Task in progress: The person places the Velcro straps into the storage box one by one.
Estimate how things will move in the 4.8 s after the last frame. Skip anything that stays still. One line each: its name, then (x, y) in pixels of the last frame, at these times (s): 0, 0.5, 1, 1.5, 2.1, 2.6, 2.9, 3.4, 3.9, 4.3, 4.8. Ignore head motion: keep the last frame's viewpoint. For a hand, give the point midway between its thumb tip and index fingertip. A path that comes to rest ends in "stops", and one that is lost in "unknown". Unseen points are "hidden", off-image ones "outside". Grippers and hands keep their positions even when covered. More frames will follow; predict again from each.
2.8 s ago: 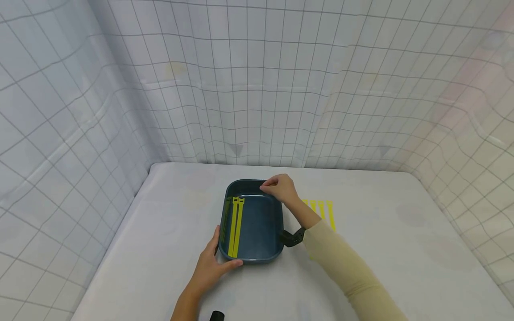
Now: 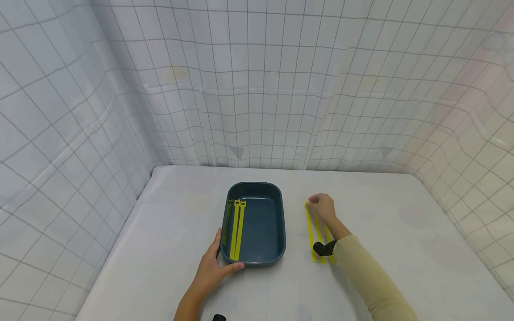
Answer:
right hand: (300, 203) (299, 203) (299, 204) (299, 205) (300, 204) (302, 201) (301, 201) (302, 198) (305, 197) (305, 198) (310, 199)

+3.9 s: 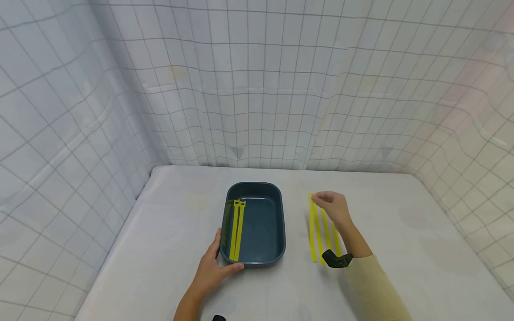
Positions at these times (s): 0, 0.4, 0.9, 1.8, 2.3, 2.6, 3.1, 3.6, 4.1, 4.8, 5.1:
yellow Velcro strap: (312, 228) (312, 229) (315, 230) (315, 219) (292, 199) (269, 211) (248, 225) (245, 227) stops
right hand: (305, 197) (304, 198) (310, 200) (315, 188) (293, 170) (269, 181) (247, 195) (242, 198) (241, 199) stops

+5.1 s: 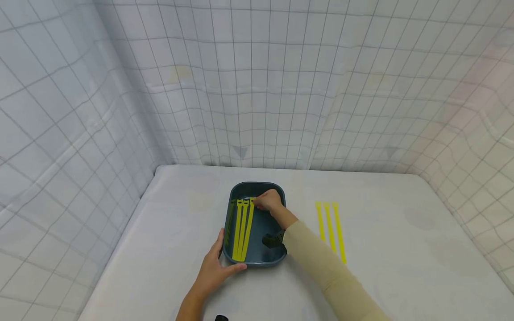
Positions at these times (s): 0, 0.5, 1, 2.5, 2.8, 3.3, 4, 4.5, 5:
right hand: (245, 201) (246, 204) (249, 203) (283, 192) (290, 196) (302, 200) (312, 202) stops

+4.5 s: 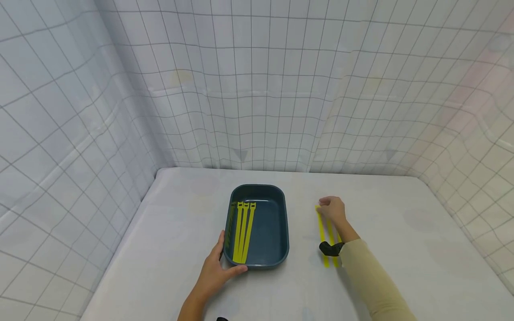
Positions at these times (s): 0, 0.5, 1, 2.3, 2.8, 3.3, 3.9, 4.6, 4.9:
right hand: (311, 205) (310, 207) (310, 207) (314, 205) (315, 205) (318, 204) (322, 204) (328, 205) (330, 207)

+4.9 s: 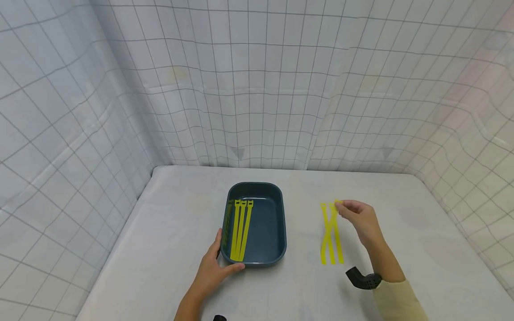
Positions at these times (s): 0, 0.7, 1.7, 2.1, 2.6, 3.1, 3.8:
yellow Velcro strap: (328, 233) (334, 234) (318, 206) (300, 210) (274, 221) (259, 228) (252, 229)
right hand: (327, 205) (333, 206) (323, 180) (303, 181) (274, 192) (258, 199) (250, 199)

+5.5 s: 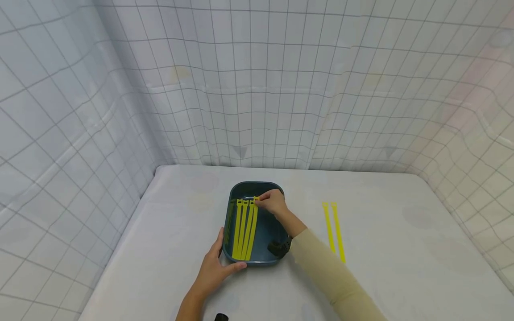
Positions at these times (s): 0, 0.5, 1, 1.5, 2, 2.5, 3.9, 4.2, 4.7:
right hand: (248, 201) (249, 203) (251, 205) (252, 205) (252, 203) (255, 190) (302, 196) (312, 197) (320, 199)

